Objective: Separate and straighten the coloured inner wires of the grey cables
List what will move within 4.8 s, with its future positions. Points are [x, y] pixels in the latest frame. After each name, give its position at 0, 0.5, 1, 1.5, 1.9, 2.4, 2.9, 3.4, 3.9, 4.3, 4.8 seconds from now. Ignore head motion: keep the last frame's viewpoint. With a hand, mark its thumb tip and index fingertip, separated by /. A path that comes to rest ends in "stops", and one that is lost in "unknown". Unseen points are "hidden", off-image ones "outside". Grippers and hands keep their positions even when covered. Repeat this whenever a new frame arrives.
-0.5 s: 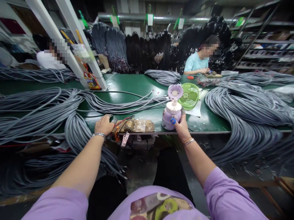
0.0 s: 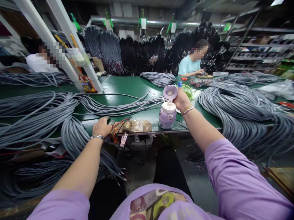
purple flip-lid water bottle: [168, 116] [167, 115] [167, 115] [166, 116] [169, 117] [181, 151] [162, 143] [160, 142] [157, 140] stops
left hand: [110, 123]/[109, 118] [111, 123]/[110, 118] [111, 123]/[110, 118] [112, 122]/[109, 118] [112, 123]/[110, 118] [114, 122]/[110, 119] [113, 122]/[110, 118] [111, 122]/[110, 119] [111, 123]/[110, 119] [108, 122]/[106, 117] [107, 117]/[108, 113]
right hand: [181, 80]/[169, 87] [168, 100]/[163, 99] [166, 102]/[163, 99] [162, 109]/[166, 98] [168, 112]/[174, 98] [181, 148]/[183, 132] [160, 141]/[163, 136] [155, 138]/[156, 136] [157, 152]/[154, 148] [160, 117]/[158, 114] [159, 119]/[157, 116]

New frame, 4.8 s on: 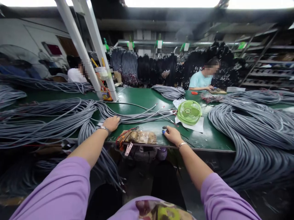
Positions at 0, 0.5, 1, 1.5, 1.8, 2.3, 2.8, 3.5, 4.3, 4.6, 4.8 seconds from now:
grey cables with exposed coloured wires: hidden [116, 122] [101, 107] [132, 165] [147, 219] [106, 200] [121, 187] [119, 180] [115, 179] [116, 180] [117, 181]
left hand: [117, 124]/[119, 121] [122, 126]/[118, 122] [102, 112]/[101, 114] [134, 170]/[128, 165] outside [111, 199]/[118, 206] [124, 185]/[129, 188] [126, 174]/[127, 181] [121, 173]/[121, 175] [123, 175]/[121, 181] [126, 177]/[122, 181]
right hand: [164, 132]/[163, 129] [164, 132]/[163, 130] [164, 132]/[163, 130] [163, 132]/[163, 130] [164, 133]/[163, 130] [159, 143]/[157, 140] [127, 180]/[129, 179] [123, 174]/[128, 171] [123, 176]/[128, 175] [121, 174]/[124, 169] [120, 174]/[125, 173]

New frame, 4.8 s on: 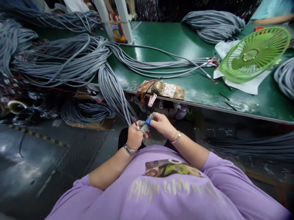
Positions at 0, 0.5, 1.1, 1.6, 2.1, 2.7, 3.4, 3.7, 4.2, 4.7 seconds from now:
grey cables with exposed coloured wires: [142, 126] [143, 128] [143, 128] [140, 127] [138, 125] [140, 127] [140, 127] [141, 127] [141, 114] [143, 114]
left hand: [150, 124]/[146, 126] [154, 130]/[150, 132] [151, 127]/[147, 131] [146, 123]/[145, 127] [145, 122]/[143, 126] [146, 123]/[144, 128] [147, 126]/[144, 131] [147, 125]/[144, 130] [149, 112]/[145, 116] [150, 112]/[147, 115]
right hand: [145, 121]/[149, 121] [143, 120]/[147, 120] [145, 124]/[149, 123] [146, 122]/[151, 123] [147, 122]/[150, 123] [146, 120]/[148, 122] [148, 119]/[149, 120] [155, 110]/[151, 117] [156, 90]/[150, 102] [155, 89]/[150, 100]

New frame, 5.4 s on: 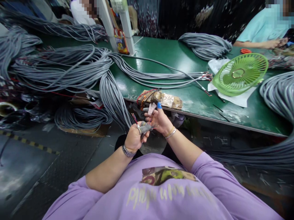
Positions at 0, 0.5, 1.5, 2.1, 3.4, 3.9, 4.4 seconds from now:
left hand: [150, 124]/[147, 129] [148, 120]/[146, 124] [150, 121]/[147, 126] [148, 120]/[147, 122] [148, 119]/[146, 122] [149, 119]/[147, 122] [148, 125]/[146, 129]

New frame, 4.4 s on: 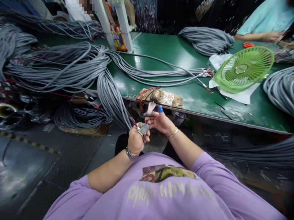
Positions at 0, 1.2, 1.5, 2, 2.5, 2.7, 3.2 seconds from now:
grey cables with exposed coloured wires: [142, 128] [140, 121] [141, 122] [143, 132] [145, 133] [145, 133] [142, 132]
left hand: [148, 125]/[146, 129] [147, 118]/[144, 121] [147, 118]/[145, 122] [149, 129]/[146, 134] [152, 130]/[150, 135] [154, 130]/[153, 134] [148, 128]/[148, 133]
right hand: [158, 104]/[147, 115] [156, 101]/[148, 109] [156, 100]/[148, 107] [149, 122]/[150, 125] [152, 125]/[152, 125] [153, 127]/[155, 128] [149, 125]/[152, 128]

